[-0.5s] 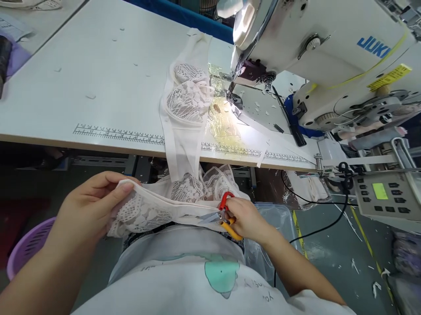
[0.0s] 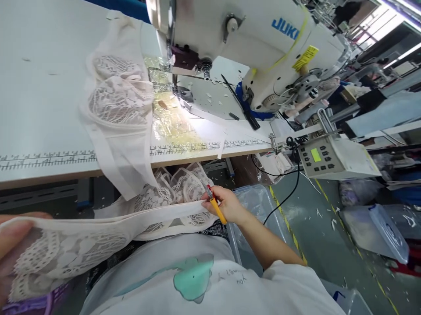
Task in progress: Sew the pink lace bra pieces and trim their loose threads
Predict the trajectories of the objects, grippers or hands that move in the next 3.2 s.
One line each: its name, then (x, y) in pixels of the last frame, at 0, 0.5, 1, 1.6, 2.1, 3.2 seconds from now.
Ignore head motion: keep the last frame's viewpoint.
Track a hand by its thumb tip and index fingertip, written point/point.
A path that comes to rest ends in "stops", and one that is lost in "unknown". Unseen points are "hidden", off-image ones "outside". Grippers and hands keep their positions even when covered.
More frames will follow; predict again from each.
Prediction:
scissors with orange and red handles: (212, 198) (199, 204) (198, 201) (208, 191) (201, 208) (202, 211)
pale pink lace bra piece: (122, 232) (122, 247) (161, 220) (184, 210) (177, 212) (179, 214)
right hand: (199, 205)/(209, 204) (198, 213)/(208, 213) (199, 209)/(205, 206) (195, 209)/(206, 196) (196, 235)/(205, 212) (195, 237)/(209, 221)

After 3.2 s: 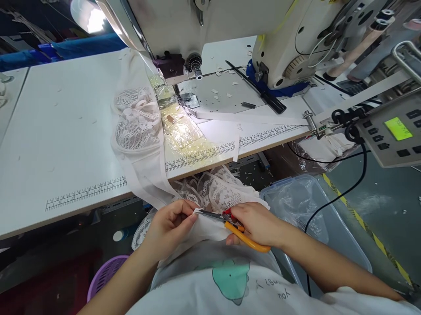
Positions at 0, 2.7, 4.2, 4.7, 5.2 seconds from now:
scissors with orange and red handles: (226, 219) (295, 200) (195, 208) (118, 289) (150, 219)
pale pink lace bra piece: (137, 123) (137, 123) (155, 232) (116, 263) (138, 280)
left hand: (199, 214)/(192, 224) (120, 217)/(139, 206) unknown
right hand: (220, 249)/(236, 229) (293, 210)/(297, 212) (177, 224)/(187, 214) outside (167, 225)/(166, 223)

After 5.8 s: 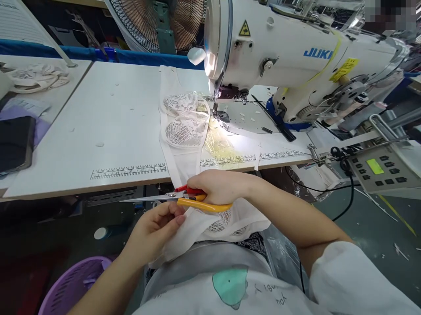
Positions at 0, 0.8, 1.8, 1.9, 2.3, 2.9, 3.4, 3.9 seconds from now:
scissors with orange and red handles: (174, 196) (173, 195) (206, 222) (206, 222) (218, 214) (261, 207) (273, 203) (229, 222)
pale pink lace bra piece: (184, 234) (190, 233) (185, 233) (185, 234) (197, 229) (223, 223) (227, 220) (215, 234)
left hand: (186, 216)/(180, 222) (196, 209)/(189, 209) (189, 211)/(187, 223) (188, 211)/(187, 225) (195, 215)/(198, 225) (199, 218)/(201, 220) (204, 225)/(203, 233) (206, 228)/(201, 237)
right hand: (194, 205)/(201, 199) (198, 201)/(202, 196) (204, 253)/(223, 235) (203, 253)/(222, 236) (210, 237)/(227, 228) (248, 211)/(248, 206) (264, 208)/(261, 198) (232, 230)/(239, 227)

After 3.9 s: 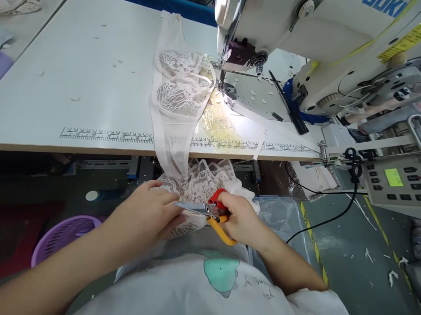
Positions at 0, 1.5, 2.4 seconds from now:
scissors with orange and red handles: (210, 210) (245, 185) (221, 203)
pale pink lace bra piece: (189, 223) (209, 220) (198, 220)
left hand: (183, 213)/(178, 220) (217, 195)/(206, 213) (211, 194)/(192, 201)
right hand: (212, 219)/(220, 217) (225, 202)/(232, 192) (227, 234)/(229, 222)

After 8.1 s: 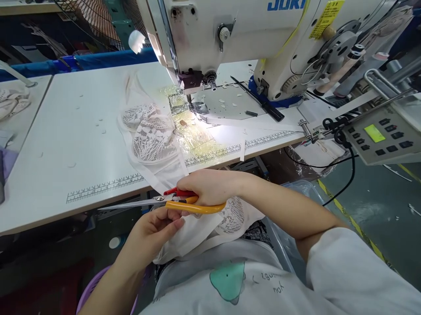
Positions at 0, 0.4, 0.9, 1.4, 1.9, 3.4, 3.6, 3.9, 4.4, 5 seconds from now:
scissors with orange and red handles: (162, 200) (165, 200) (211, 214) (201, 228) (209, 215) (211, 222) (212, 223) (217, 220) (164, 228) (181, 208)
pale pink lace bra piece: (187, 234) (192, 236) (180, 234) (179, 244) (185, 241) (177, 244) (173, 244) (167, 250) (145, 274) (168, 257)
left hand: (184, 221)/(178, 224) (188, 218)/(186, 215) (176, 218)/(173, 227) (179, 224)/(174, 232) (181, 223)/(181, 232) (145, 241)/(159, 235) (127, 241)/(146, 236) (131, 239)/(143, 242) (136, 246)/(147, 244) (161, 219)/(168, 230)
right hand: (185, 211)/(193, 200) (190, 211)/(195, 201) (204, 251)/(220, 223) (206, 257)/(219, 239) (201, 242)/(219, 229) (222, 232)/(220, 226) (221, 233)/(220, 227) (221, 231)/(226, 226) (157, 256)/(165, 239) (169, 227)/(179, 214)

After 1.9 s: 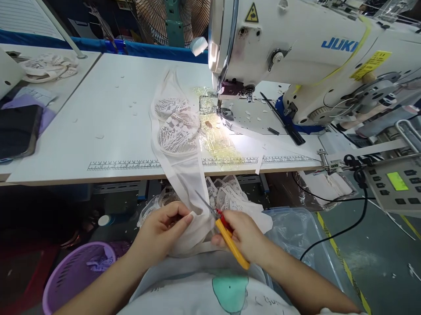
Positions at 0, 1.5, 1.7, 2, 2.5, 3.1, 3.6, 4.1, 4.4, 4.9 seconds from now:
scissors with orange and red handles: (218, 215) (219, 223) (220, 225) (224, 223) (180, 216) (199, 202) (202, 189) (200, 175) (201, 178) (207, 173)
pale pink lace bra piece: (194, 234) (185, 235) (182, 234) (176, 239) (158, 255) (177, 245) (181, 245) (183, 242) (183, 240) (184, 238)
left hand: (194, 216)/(190, 225) (157, 224)/(167, 222) (143, 219)/(158, 219) (149, 218)/(158, 224) (157, 225)/(167, 227) (179, 207)/(180, 219) (183, 207)/(185, 217) (183, 203)/(185, 211) (184, 201)/(182, 210) (183, 201)/(181, 208)
right hand: (206, 240)/(225, 232) (228, 236)/(229, 229) (227, 236)/(228, 230) (226, 234)/(233, 230) (169, 241)/(179, 226) (183, 216)/(194, 206) (183, 212)/(192, 199) (181, 201)/(194, 188) (181, 209)/(195, 188) (187, 198)/(199, 185)

